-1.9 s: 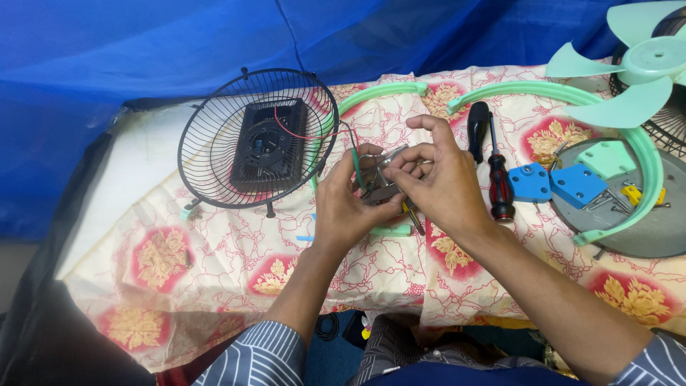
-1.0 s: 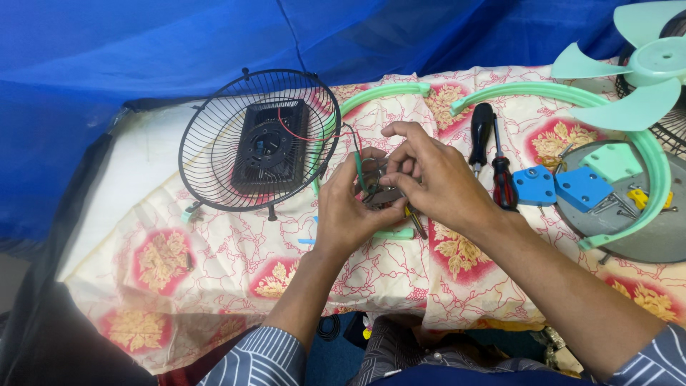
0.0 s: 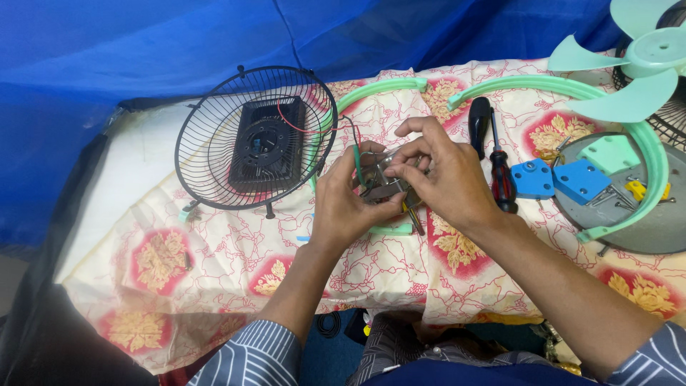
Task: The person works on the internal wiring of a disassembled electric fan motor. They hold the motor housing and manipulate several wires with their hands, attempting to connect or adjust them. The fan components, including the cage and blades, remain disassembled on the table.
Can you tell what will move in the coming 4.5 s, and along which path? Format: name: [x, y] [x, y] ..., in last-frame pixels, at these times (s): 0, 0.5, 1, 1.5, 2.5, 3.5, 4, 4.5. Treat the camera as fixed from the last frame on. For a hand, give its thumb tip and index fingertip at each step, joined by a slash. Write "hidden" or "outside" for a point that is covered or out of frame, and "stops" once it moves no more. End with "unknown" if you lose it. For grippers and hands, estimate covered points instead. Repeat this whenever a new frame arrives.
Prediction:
left hand: [403, 196]/[380, 148] [402, 197]/[382, 135] [401, 201]/[385, 137] [402, 197]/[388, 167] [404, 197]/[388, 169] [398, 192]/[388, 150] [403, 198]/[396, 151] [403, 197]/[398, 153]
right hand: [397, 168]/[405, 134] [392, 164]/[397, 129] [393, 170]/[401, 144] [401, 172]/[408, 140] [407, 163]/[395, 128] [401, 180]/[396, 154] [416, 187]/[398, 154] [389, 178]/[400, 167]

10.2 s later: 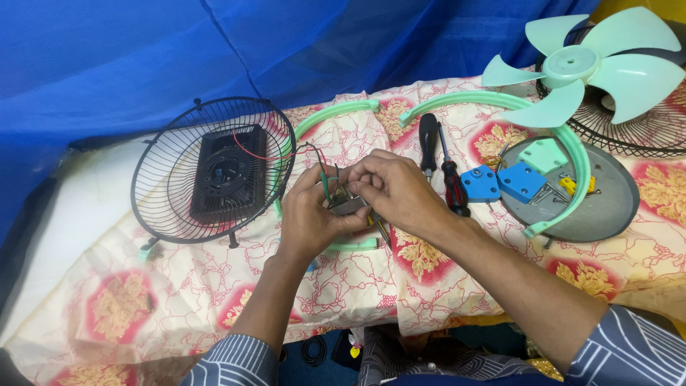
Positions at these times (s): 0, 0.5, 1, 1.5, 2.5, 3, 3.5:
right hand: [355, 188]/[350, 182] [353, 197]/[354, 185] [353, 195]/[357, 190] [358, 191]/[357, 189] [360, 193]/[352, 180] [348, 190]/[350, 171] [353, 186]/[369, 169]

